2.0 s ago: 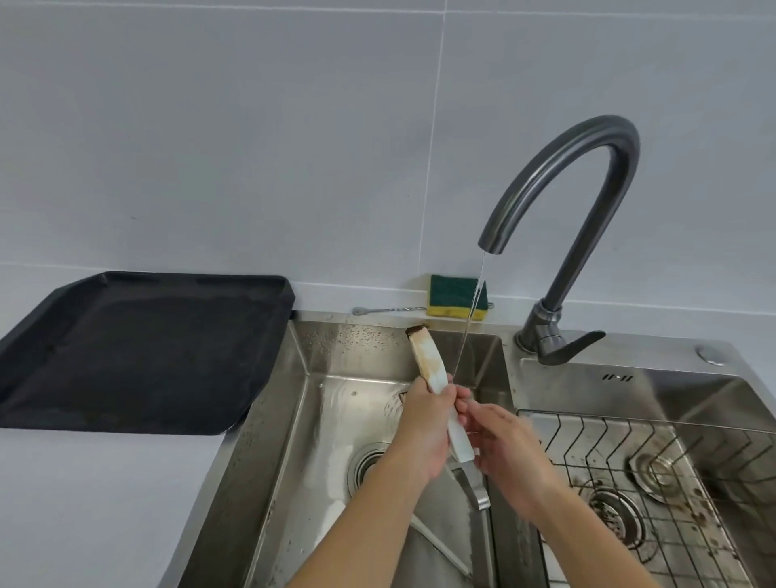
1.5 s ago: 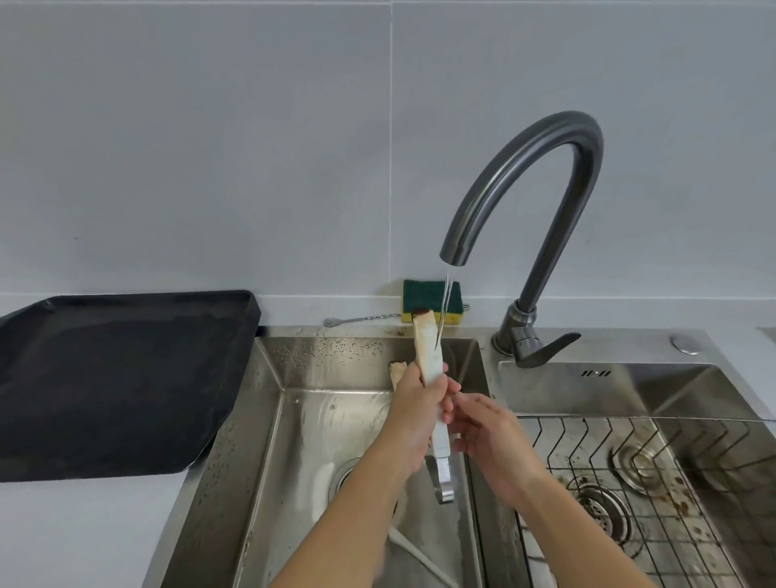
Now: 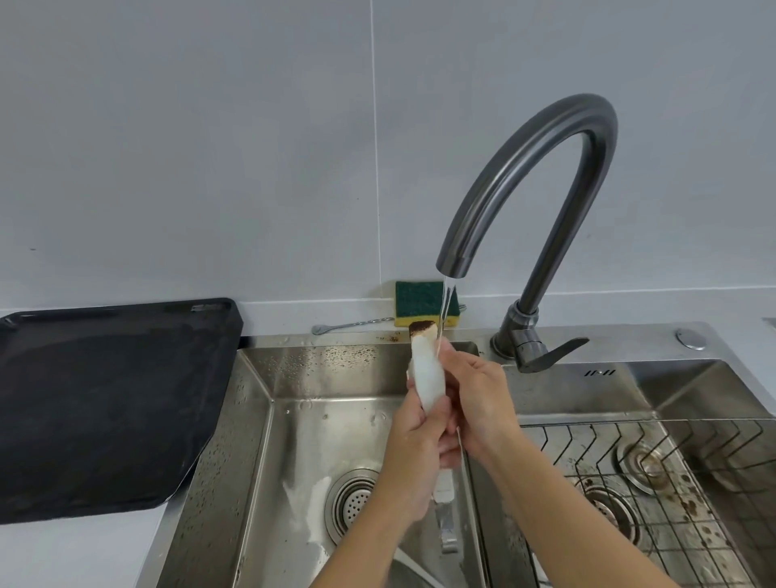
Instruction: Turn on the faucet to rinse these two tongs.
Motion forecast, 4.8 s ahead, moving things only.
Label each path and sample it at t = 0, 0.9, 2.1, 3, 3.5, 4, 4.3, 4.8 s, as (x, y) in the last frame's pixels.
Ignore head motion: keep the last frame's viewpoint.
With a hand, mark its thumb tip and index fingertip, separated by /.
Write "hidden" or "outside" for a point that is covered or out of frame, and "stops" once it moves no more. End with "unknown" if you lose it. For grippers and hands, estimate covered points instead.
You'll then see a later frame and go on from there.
white tongs with metal spring: (435, 418) (432, 398) (423, 451) (425, 439) (418, 436) (403, 420) (429, 400) (473, 376)
left hand: (445, 393)/(459, 397) (441, 399)/(457, 420) (422, 385)/(445, 392) (416, 372)/(443, 378) (402, 353)/(442, 385) (356, 342)/(392, 366) (377, 335)/(418, 352) (448, 380)/(452, 370)
right hand: (434, 344)/(416, 372) (431, 347)/(421, 343) (410, 384)/(415, 365) (413, 350)/(410, 357) (424, 323)/(420, 368) (480, 358)/(486, 339) (465, 383)/(463, 384) (454, 371)/(459, 386)

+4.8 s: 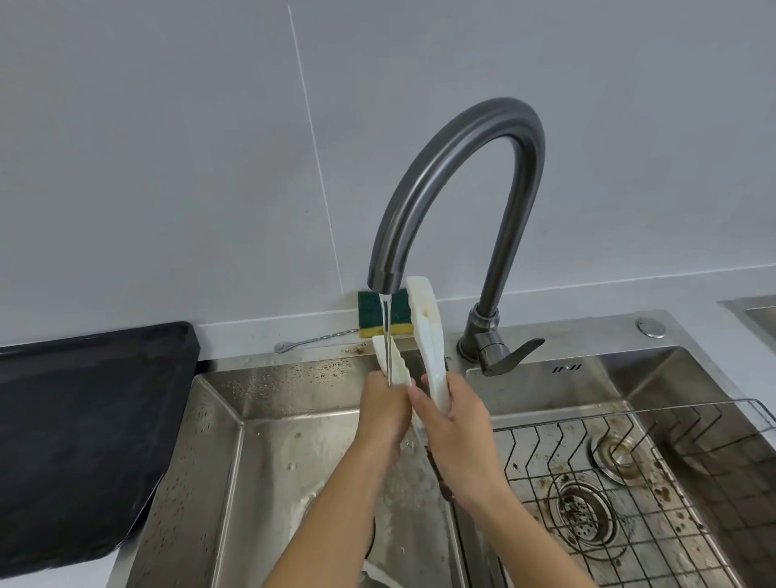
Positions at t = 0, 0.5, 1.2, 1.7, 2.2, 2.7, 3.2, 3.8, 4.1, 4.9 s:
white tongs with metal spring: (434, 386) (435, 413) (434, 424) (425, 445) (411, 432) (395, 410) (397, 437) (392, 439) (386, 443) (399, 440)
left hand: (411, 390)/(417, 379) (377, 362)/(389, 364) (347, 384)/(363, 385) (355, 372)/(378, 404) (354, 389)/(357, 376) (405, 390)/(404, 379) (396, 382)/(403, 385) (349, 328)/(407, 346) (389, 347)/(402, 336) (388, 360)/(403, 356)
right hand: (410, 383)/(417, 399) (412, 409)/(414, 420) (409, 423)/(409, 435) (400, 437)/(399, 457) (409, 407)/(390, 429) (382, 418)/(361, 402) (381, 436)/(376, 460) (404, 408)/(391, 414) (390, 357)/(386, 340) (358, 380)/(359, 343)

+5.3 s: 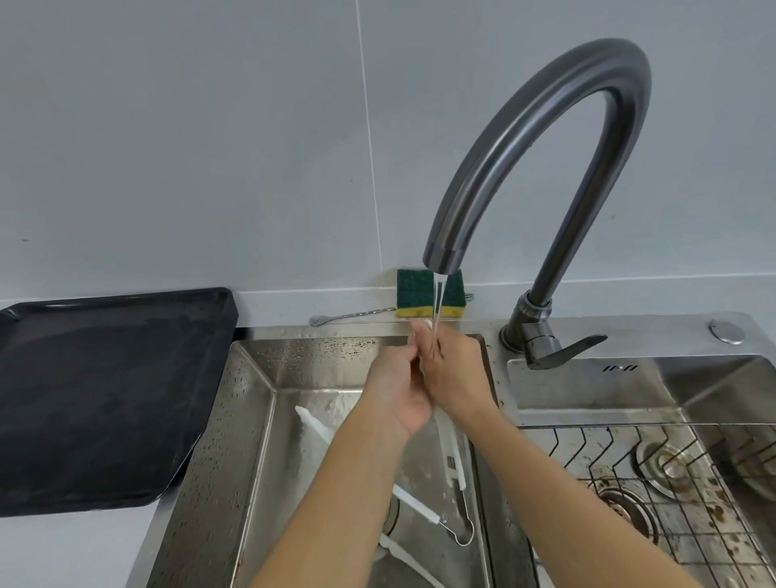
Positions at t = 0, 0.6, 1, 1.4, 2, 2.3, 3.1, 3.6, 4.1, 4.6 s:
white tongs with metal spring: (446, 436) (446, 441) (393, 419) (411, 426) (481, 471) (495, 499) (406, 554) (377, 572) (411, 543) (418, 553)
left hand: (417, 339)/(440, 333) (431, 316)/(466, 324) (437, 400)/(447, 416) (425, 428)/(426, 437) (409, 404)/(422, 409) (437, 417)/(447, 445) (341, 515)/(350, 546) (382, 561)/(390, 575) outside/(408, 568) outside
right hand: (415, 319)/(420, 356) (429, 336)/(419, 358) (421, 338)/(406, 343) (408, 363)/(401, 372) (395, 368)/(410, 326) (452, 336)/(447, 360) (426, 470)/(405, 503) (415, 515)/(410, 501) (434, 515)/(412, 492) (434, 537)/(421, 522)

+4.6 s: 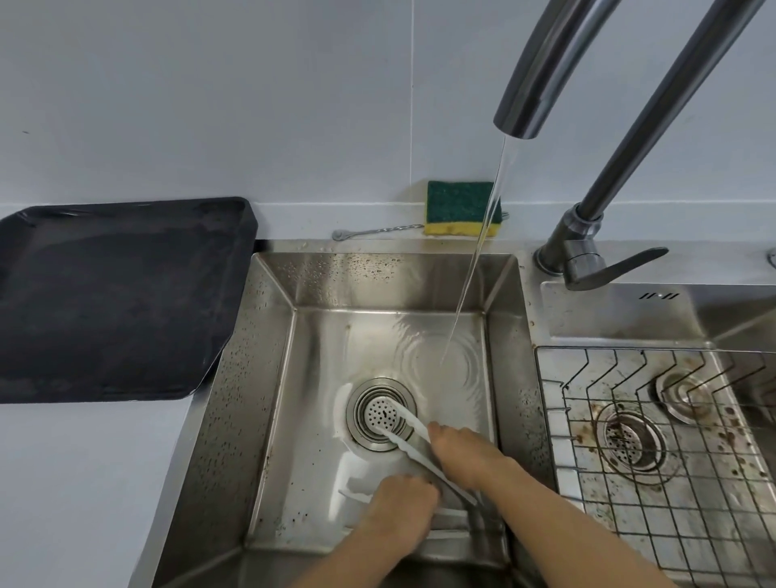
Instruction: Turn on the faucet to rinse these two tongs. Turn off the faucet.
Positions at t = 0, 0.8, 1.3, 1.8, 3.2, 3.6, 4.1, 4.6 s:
white tongs with metal spring: (436, 456) (437, 456) (457, 481) stops
dark metal faucet lever: (621, 268) (621, 268) (621, 268) (633, 259) (603, 268) (604, 265) stops
left hand: (422, 499)/(423, 494) (441, 503)/(426, 488) (471, 411)/(460, 388) (611, 302)/(586, 298) (614, 253)/(604, 258) (624, 241)/(604, 254) stops
right hand: (451, 444)/(438, 432) (445, 436)/(443, 429) (463, 351)/(458, 339) (608, 285)/(604, 272) (645, 245)/(644, 249) (641, 231)/(641, 236) stops

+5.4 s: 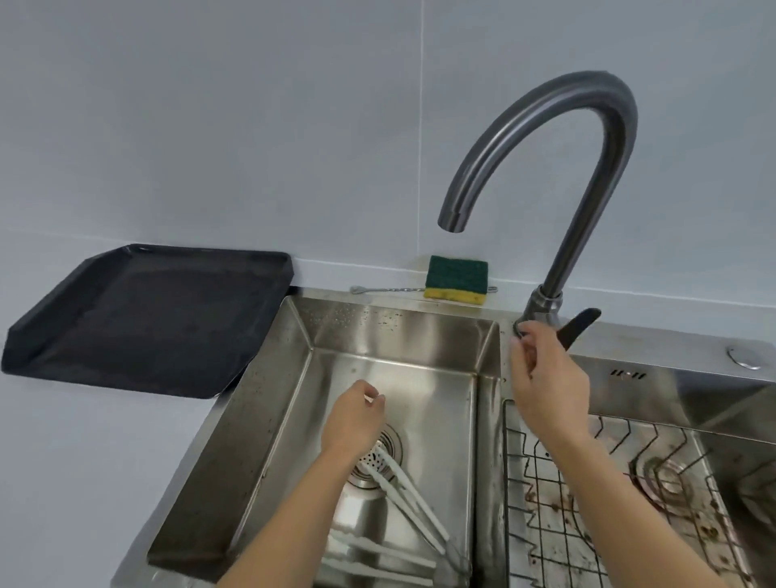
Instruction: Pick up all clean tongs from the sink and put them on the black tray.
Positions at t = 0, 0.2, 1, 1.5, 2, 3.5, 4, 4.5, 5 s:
white tongs with metal spring: (415, 497) (415, 497) (410, 499) (401, 488) (381, 494) (376, 450) (306, 396) (174, 352) (159, 320)
white tongs with metal spring: (405, 509) (405, 509) (400, 507) (396, 498) (377, 508) (370, 463) (301, 413) (162, 367) (151, 330)
left hand: (379, 391)/(378, 391) (362, 433)/(360, 434) (374, 536)/(357, 537) (358, 493)/(326, 496) (386, 460)/(390, 472) (379, 425)/(382, 436) (312, 382)/(319, 389) (191, 335)/(203, 340) (174, 310)/(184, 311)
right hand: (514, 339)/(516, 327) (425, 393)/(430, 388) (412, 529)/(423, 509) (400, 502)/(411, 480) (407, 487)/(410, 495) (406, 443)/(406, 444) (352, 393)/(357, 388) (223, 357)/(233, 354) (196, 329)/(207, 324)

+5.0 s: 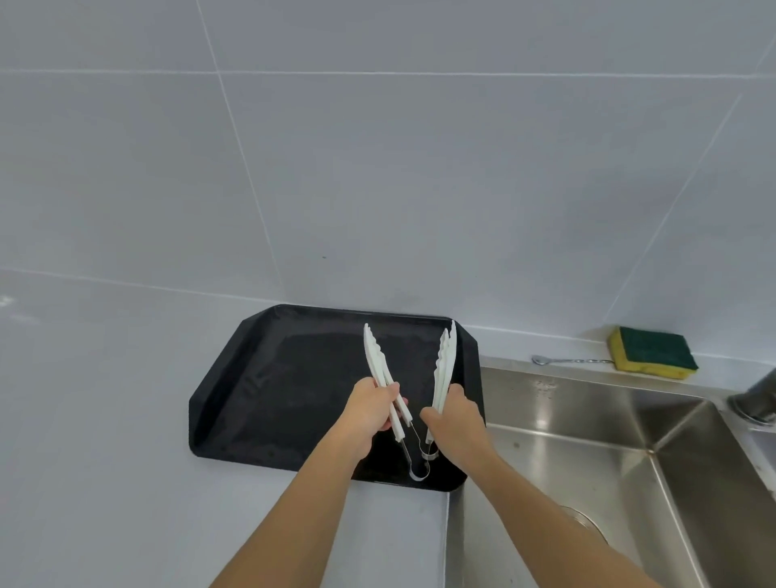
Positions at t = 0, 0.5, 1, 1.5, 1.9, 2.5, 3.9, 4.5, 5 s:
white tongs with metal spring: (396, 398) (389, 386) (389, 363) (317, 382) (321, 390) (317, 381) (317, 389) stops
white tongs with metal spring: (392, 410) (386, 396) stops
left hand: (393, 384)/(396, 385) (389, 375)/(390, 389) (393, 347)/(372, 340) (276, 359)/(282, 382) (284, 366)/(283, 383) (348, 358)/(345, 368) (380, 373)/(373, 380) (381, 373)/(373, 381) (304, 340)/(290, 334)
right hand: (427, 407)/(438, 401) (422, 394)/(429, 396) (425, 382)/(431, 377) (302, 393)/(320, 375) (308, 400)/(320, 389) (443, 383)/(444, 383) (413, 392)/(437, 367) (414, 390)/(435, 365) (421, 366)/(443, 347)

